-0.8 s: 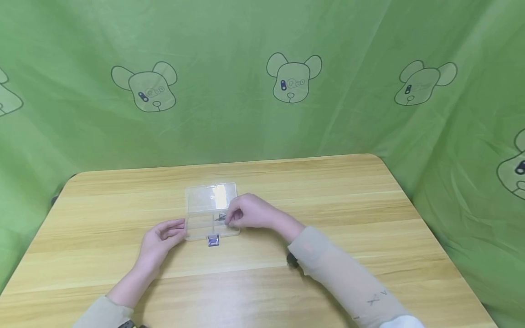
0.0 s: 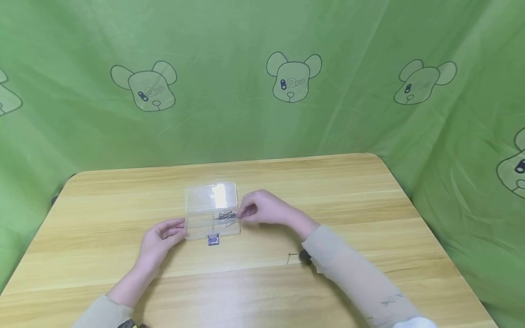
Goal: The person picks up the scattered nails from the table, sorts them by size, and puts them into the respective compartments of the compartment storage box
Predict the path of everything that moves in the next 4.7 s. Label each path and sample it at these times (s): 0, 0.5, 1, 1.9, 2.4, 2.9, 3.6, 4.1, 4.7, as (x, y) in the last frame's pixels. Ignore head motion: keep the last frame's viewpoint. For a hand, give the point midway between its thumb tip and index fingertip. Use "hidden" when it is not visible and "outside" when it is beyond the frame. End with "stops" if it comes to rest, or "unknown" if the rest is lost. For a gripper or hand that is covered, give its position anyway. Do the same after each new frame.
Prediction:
small dark nail: (293, 254) (293, 254) (293, 254) (293, 254) (292, 254) (293, 254) (291, 254) (290, 248) (278, 231)
right hand: (254, 219) (277, 222) (297, 232) (308, 251) (308, 251) (309, 250) (305, 253) (305, 245) (292, 229)

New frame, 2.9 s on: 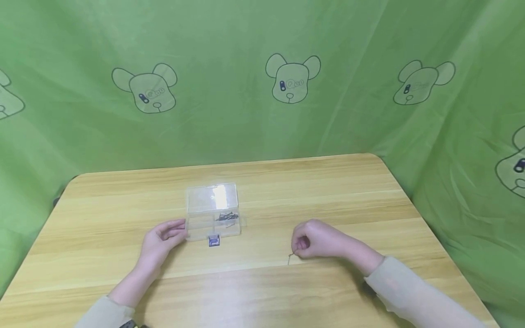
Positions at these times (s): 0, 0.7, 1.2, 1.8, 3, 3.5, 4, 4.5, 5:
small dark nail: (293, 254) (291, 254) (290, 248) (278, 232) (226, 224) (225, 225) (229, 229) stops
right hand: (309, 250) (305, 253) (305, 246) (292, 229) (241, 222) (239, 224) (245, 223) (262, 221) (281, 228)

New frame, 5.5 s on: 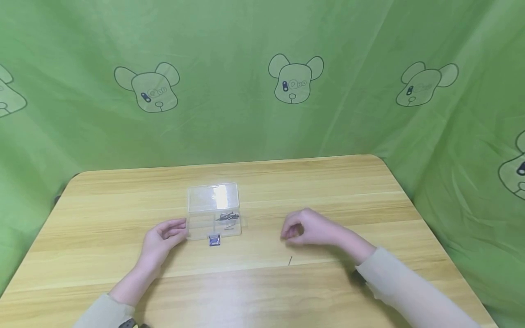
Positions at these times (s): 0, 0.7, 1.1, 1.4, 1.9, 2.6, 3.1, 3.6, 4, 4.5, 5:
small dark nail: (290, 261) (290, 261) (290, 261) (290, 261) (287, 259) (286, 254) (274, 240) (258, 229) (245, 223) (232, 221) (227, 224)
right hand: (297, 239) (303, 252) (303, 256) (303, 256) (303, 255) (302, 250) (290, 238) (274, 228) (261, 221) (249, 218) (242, 222)

